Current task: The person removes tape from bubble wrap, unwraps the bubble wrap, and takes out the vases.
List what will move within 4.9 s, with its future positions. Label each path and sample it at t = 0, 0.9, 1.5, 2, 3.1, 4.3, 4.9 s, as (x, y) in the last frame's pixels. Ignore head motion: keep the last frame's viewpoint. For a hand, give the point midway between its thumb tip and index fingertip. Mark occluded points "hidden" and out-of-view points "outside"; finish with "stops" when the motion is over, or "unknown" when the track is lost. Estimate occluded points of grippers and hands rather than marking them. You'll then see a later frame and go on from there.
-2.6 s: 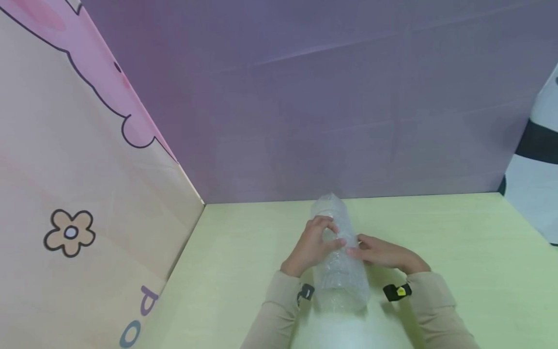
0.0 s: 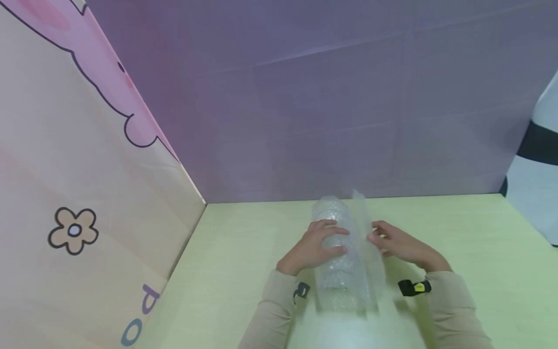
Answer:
right hand: (370, 231) (377, 233) (382, 230) (387, 230) (391, 232) (375, 227) (365, 245)

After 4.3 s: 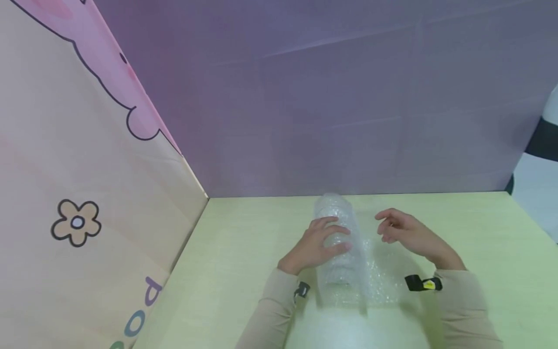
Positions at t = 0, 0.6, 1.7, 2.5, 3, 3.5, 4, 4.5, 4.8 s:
left hand: (351, 239) (350, 239) (351, 239) (350, 238) (353, 243) (361, 266) (359, 268) (353, 262) (350, 256)
right hand: (380, 224) (369, 242) (361, 242) (359, 240) (360, 238) stops

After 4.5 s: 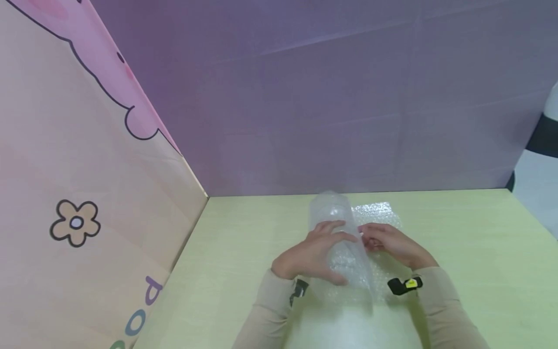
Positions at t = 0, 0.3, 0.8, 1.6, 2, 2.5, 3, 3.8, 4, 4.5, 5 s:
bubble wrap sheet: (354, 249) (352, 249) (351, 250) (348, 248) (345, 248) (343, 249) (341, 249) (338, 248) (336, 248) (335, 248) (331, 250)
left hand: (352, 260) (349, 255) (344, 249) (334, 235) (327, 231) (321, 231) (315, 227) (306, 216) (301, 213) (289, 208) (281, 212)

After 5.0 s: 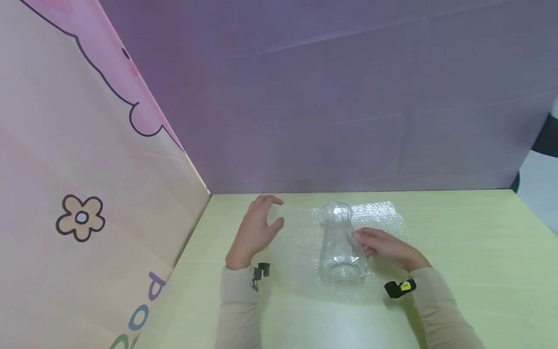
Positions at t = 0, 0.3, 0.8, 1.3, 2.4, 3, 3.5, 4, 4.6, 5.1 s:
bubble wrap sheet: (334, 248) (331, 249) (326, 249) (321, 250) (316, 251) stops
left hand: (284, 210) (276, 212) (263, 221) (250, 227) (284, 219) (303, 240) (306, 246) stops

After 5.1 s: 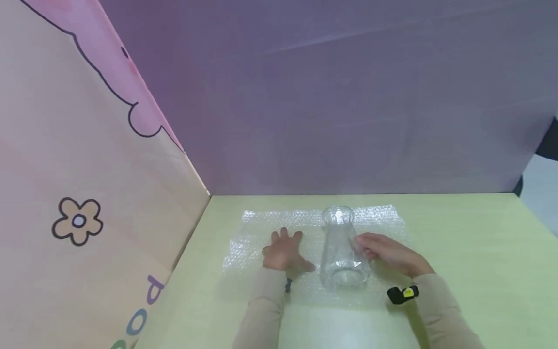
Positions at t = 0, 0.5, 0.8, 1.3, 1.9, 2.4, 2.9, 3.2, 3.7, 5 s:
clear glass vase: (343, 249) (343, 249) (342, 249) (343, 248) (346, 248) (347, 248) (347, 248) (348, 248) (348, 246) (355, 239)

